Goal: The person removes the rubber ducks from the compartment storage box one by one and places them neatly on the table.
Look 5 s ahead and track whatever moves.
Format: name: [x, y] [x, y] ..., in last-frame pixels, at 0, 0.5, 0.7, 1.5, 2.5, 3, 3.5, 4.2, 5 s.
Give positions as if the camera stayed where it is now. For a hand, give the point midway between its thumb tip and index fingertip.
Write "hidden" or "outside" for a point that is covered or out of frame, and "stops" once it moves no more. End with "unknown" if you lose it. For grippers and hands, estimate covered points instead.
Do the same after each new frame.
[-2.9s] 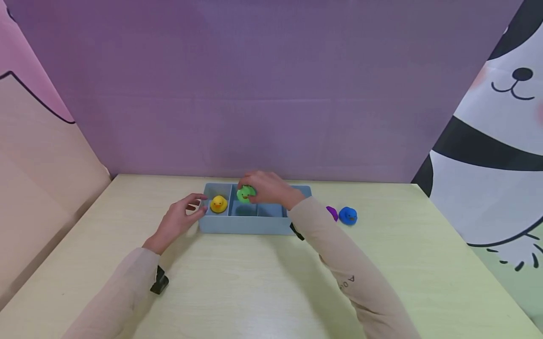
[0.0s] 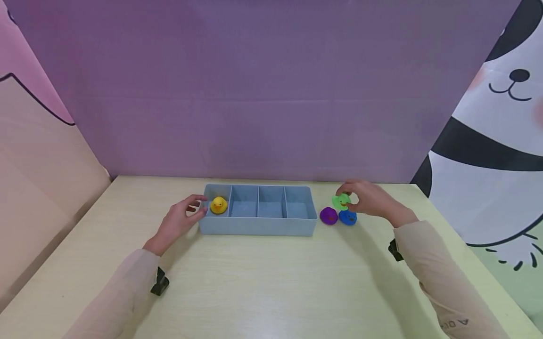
green rubber duck: hidden [358, 203] [363, 205] [367, 216] stops

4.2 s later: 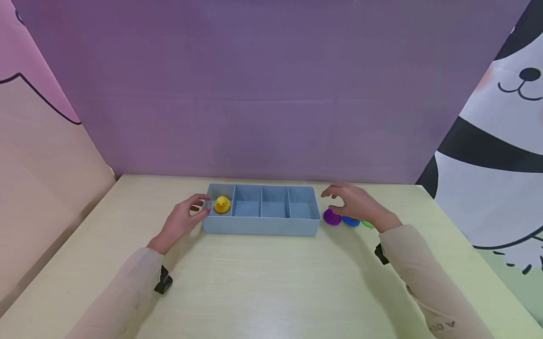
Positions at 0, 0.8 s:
right hand: [335, 202] [306, 200]

